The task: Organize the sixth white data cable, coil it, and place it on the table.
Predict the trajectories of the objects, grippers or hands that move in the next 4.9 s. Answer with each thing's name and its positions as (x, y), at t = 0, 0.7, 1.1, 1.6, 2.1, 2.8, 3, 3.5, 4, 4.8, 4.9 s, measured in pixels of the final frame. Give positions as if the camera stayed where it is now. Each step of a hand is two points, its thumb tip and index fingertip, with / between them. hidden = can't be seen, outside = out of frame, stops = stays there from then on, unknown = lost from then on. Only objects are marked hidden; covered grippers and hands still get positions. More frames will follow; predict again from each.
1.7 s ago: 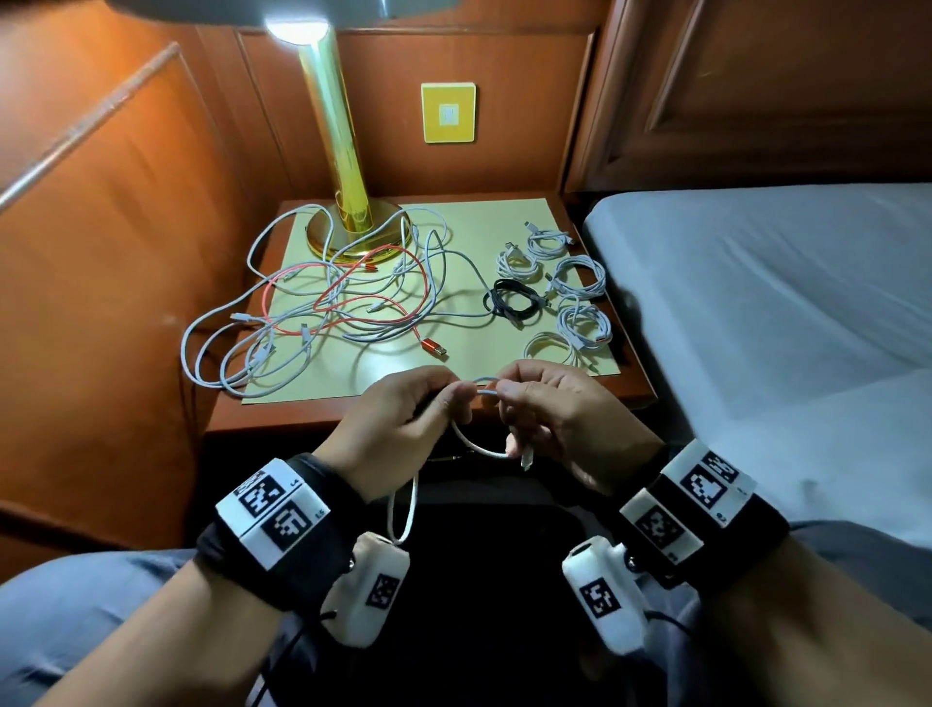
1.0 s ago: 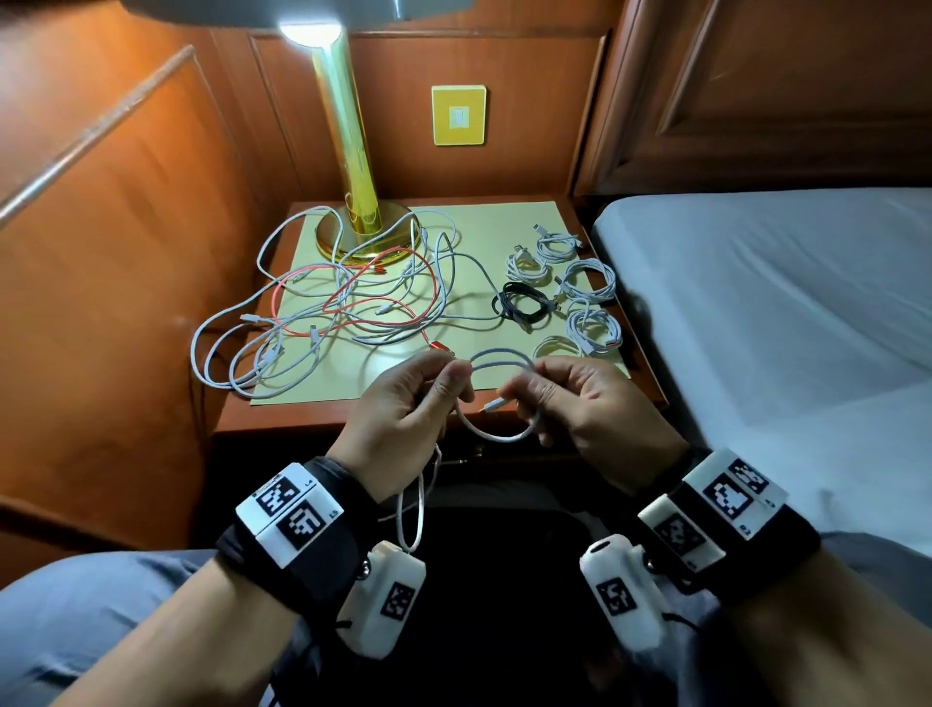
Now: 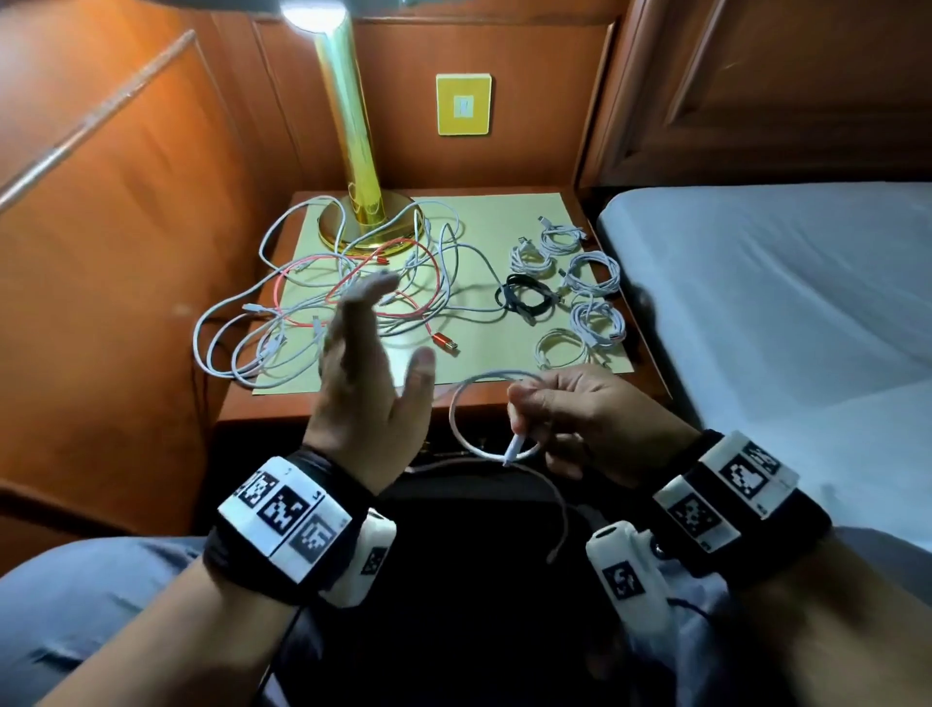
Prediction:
white data cable: (494, 417) (477, 420) (484, 412) (475, 404) (462, 417) (476, 413) (543, 338) (522, 340) (482, 415) stops
left hand: (421, 349)/(395, 283) (476, 375)/(473, 407) (475, 371)/(467, 419) (460, 358)/(455, 384) (462, 382)/(450, 404) (456, 385)/(454, 376) (383, 329)/(393, 326) (452, 397)/(446, 404) (479, 418)/(452, 379) (467, 405)/(468, 389) (466, 395)/(467, 372)
right hand: (502, 388)/(516, 430) (520, 383)/(507, 410) (515, 369)/(505, 400) (508, 385)/(474, 398) (495, 408)/(487, 452) (513, 405)/(519, 422) (605, 332)/(610, 355) (549, 361)/(535, 375) (507, 400)/(518, 432) (500, 401)/(501, 426) (499, 394)/(513, 423)

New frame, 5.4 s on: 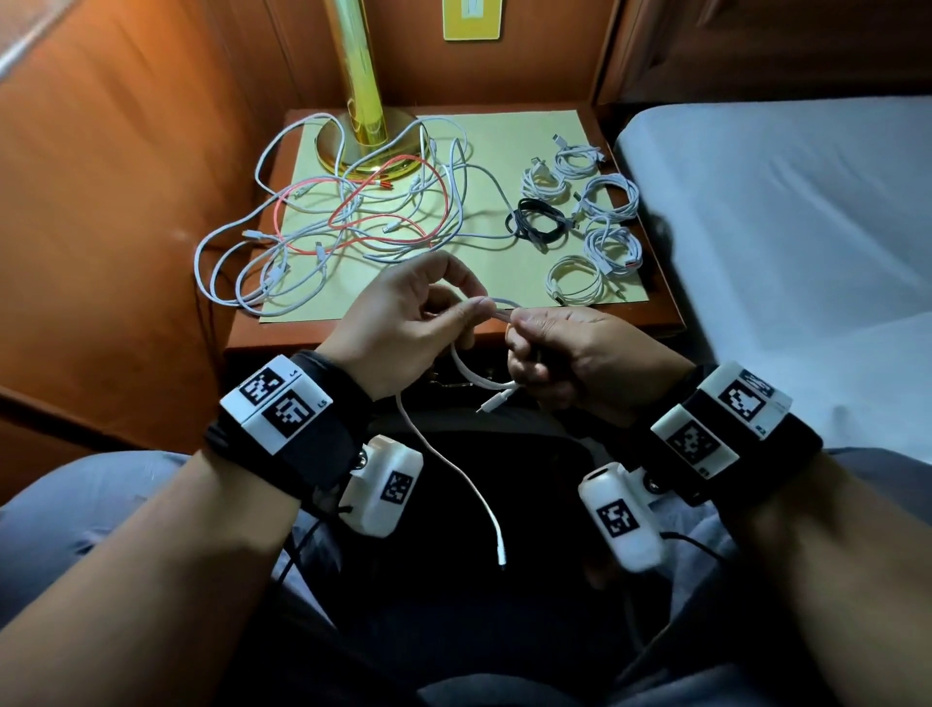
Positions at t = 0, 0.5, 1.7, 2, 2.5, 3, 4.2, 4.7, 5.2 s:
white data cable: (488, 347) (512, 321) (509, 354) (502, 347) (516, 367) (505, 372) (560, 290) (506, 375) (509, 377)
left hand: (490, 299)/(476, 303) (457, 292)/(469, 294) (507, 349)/(477, 340) (492, 318)/(456, 343) (512, 344)/(485, 360) (484, 341)/(497, 352) (494, 399)/(504, 413) (494, 351)/(491, 334) (498, 352)/(498, 358)
right hand: (515, 314)/(524, 349) (545, 281)/(559, 322) (522, 300)/(549, 345) (534, 297)/(551, 350) (554, 318)/(565, 366) (538, 344)/(523, 382) (554, 298)/(545, 331) (513, 343)/(530, 383) (515, 346)/(514, 370)

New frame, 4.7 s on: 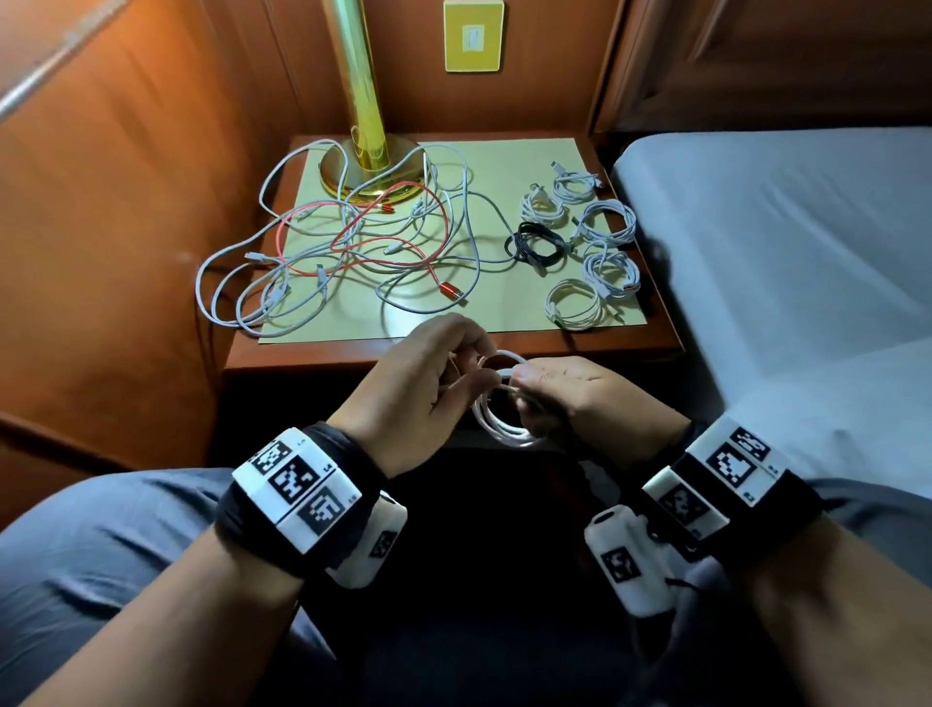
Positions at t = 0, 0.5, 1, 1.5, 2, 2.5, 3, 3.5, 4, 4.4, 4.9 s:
white data cable: (505, 399) (508, 401) (510, 391) (515, 390) (504, 383) (511, 377) (517, 376) (508, 384) (515, 387) (529, 391) (535, 375)
left hand: (493, 375)/(491, 358) (497, 376)/(497, 382) (499, 373)/(502, 373) (465, 366)/(478, 359) (485, 353)/(489, 357) (517, 389)/(486, 346) (487, 350)/(483, 342) (482, 361)/(468, 363) (487, 375)/(466, 400) (483, 361)/(479, 380) (482, 349)/(463, 386)
right hand: (512, 367)/(529, 408) (514, 370)/(513, 395) (514, 360)/(509, 376) (515, 361)/(509, 382) (508, 356)/(498, 373) (513, 343)/(496, 353) (504, 350)/(491, 354) (500, 366)/(516, 364) (507, 358)/(498, 336) (533, 347)/(505, 327) (547, 335)/(528, 309)

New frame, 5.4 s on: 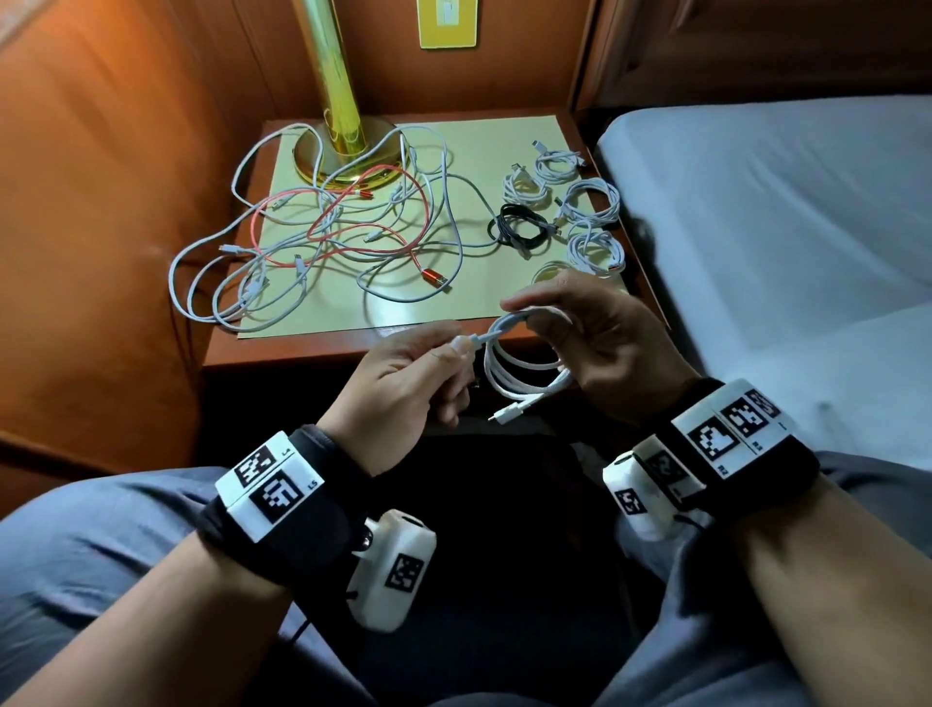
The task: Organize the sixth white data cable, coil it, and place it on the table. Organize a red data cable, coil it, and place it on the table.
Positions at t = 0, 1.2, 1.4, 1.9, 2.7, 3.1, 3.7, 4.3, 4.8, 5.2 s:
white data cable: (524, 356) (515, 358) (516, 369) (507, 357) (554, 241) (670, 216) (635, 228) (508, 174) (474, 148) (478, 146)
red data cable: (347, 219) (347, 219) (347, 219) (347, 219) (347, 219) (347, 219) (347, 219) (308, 172) (300, 201) (299, 200)
tangle of white and grey cables: (313, 232) (313, 232) (313, 232) (313, 232) (313, 232) (313, 232) (316, 228) (307, 168) (291, 194) (292, 194)
left hand: (464, 342)/(451, 383) (456, 330)/(442, 377) (456, 349)/(469, 359) (469, 343)/(485, 359) (496, 180)/(507, 228) (538, 230)/(516, 271) (467, 265)/(462, 267) (300, 132)/(322, 146) (232, 151)/(253, 159) (229, 155)/(247, 163)
right hand: (530, 315)/(505, 298) (529, 310)/(510, 299) (518, 329)/(499, 314) (505, 325)/(500, 300) (581, 236)/(583, 207) (697, 203)/(706, 184) (656, 223)/(668, 205) (516, 165)/(534, 172) (480, 146)/(498, 153) (482, 144)/(503, 152)

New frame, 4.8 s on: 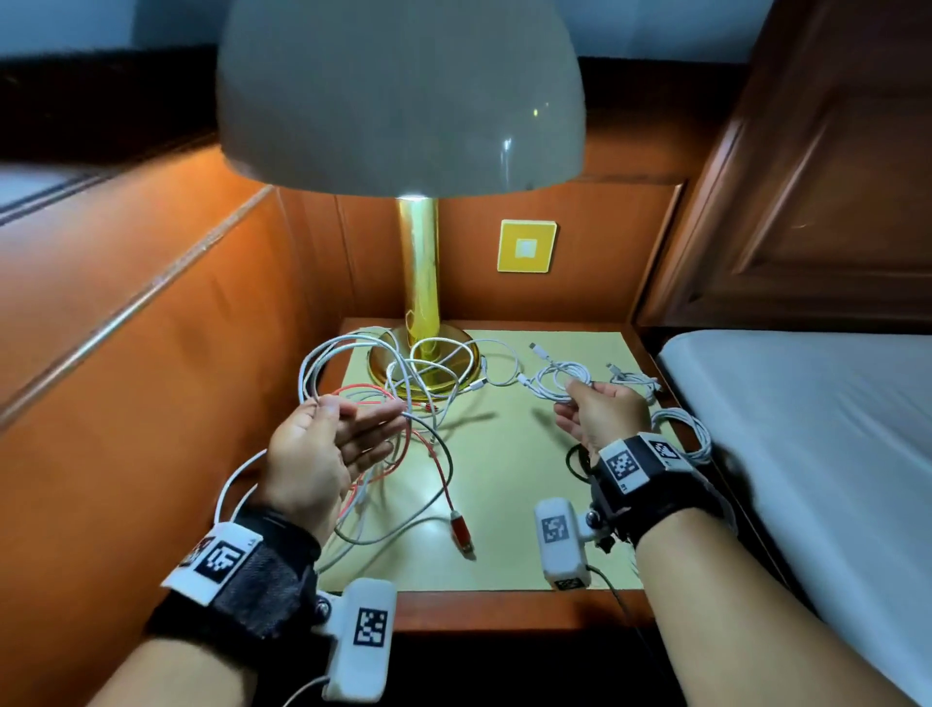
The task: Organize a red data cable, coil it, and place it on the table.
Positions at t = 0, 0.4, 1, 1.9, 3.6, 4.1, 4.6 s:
white data cable: (559, 379) (561, 374) (543, 404) stops
red data cable: (382, 437) (381, 435) (402, 431) (416, 499) (436, 490) (341, 352) (227, 261)
tangle of white and grey cables: (371, 423) (371, 421) (375, 432) (359, 451) (385, 470) (389, 469) (395, 525)
left hand: (328, 394)/(349, 409) (323, 396)/(341, 409) (337, 396)/(357, 417) (290, 443)/(308, 459) (419, 515)/(409, 502) (250, 343)/(273, 385) (74, 37)/(141, 153)
right hand: (566, 379)/(582, 384) (566, 374)/(584, 379) (501, 357)/(520, 353) (476, 306)/(471, 313) (530, 408)/(527, 437) (495, 386)/(484, 404) (430, 436)/(480, 374)

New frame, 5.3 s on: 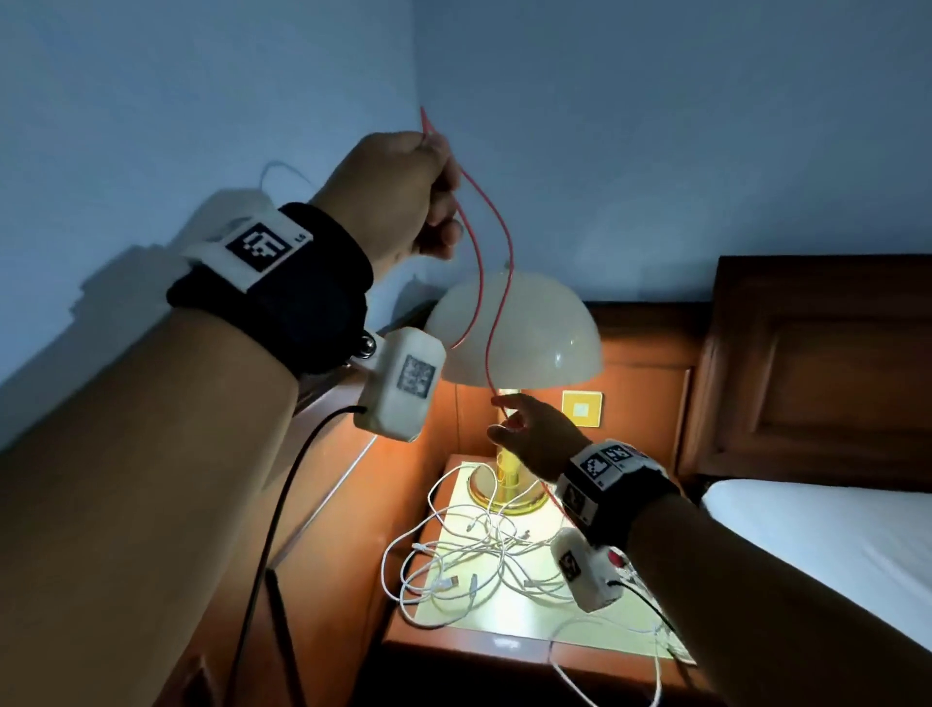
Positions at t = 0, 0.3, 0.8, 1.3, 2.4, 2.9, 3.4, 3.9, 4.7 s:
red data cable: (488, 241) (497, 218) (667, 459) (597, 555) (632, 572) (644, 699) outside (617, 685) (632, 675)
left hand: (437, 139)/(451, 182) (405, 172)/(428, 214) (572, 433)/(536, 415) (540, 538)/(526, 590) (550, 645)/(560, 644) outside (624, 668)/outside (580, 625)/(583, 666) (543, 597)/(541, 601)
right hand: (486, 430)/(494, 401) (580, 373)/(559, 386) (730, 461)/(689, 482) (672, 618)/(671, 655) (710, 651)/(679, 627) (651, 704)/(630, 697) (670, 650)/outside (649, 689)/(632, 684) (659, 687)/outside

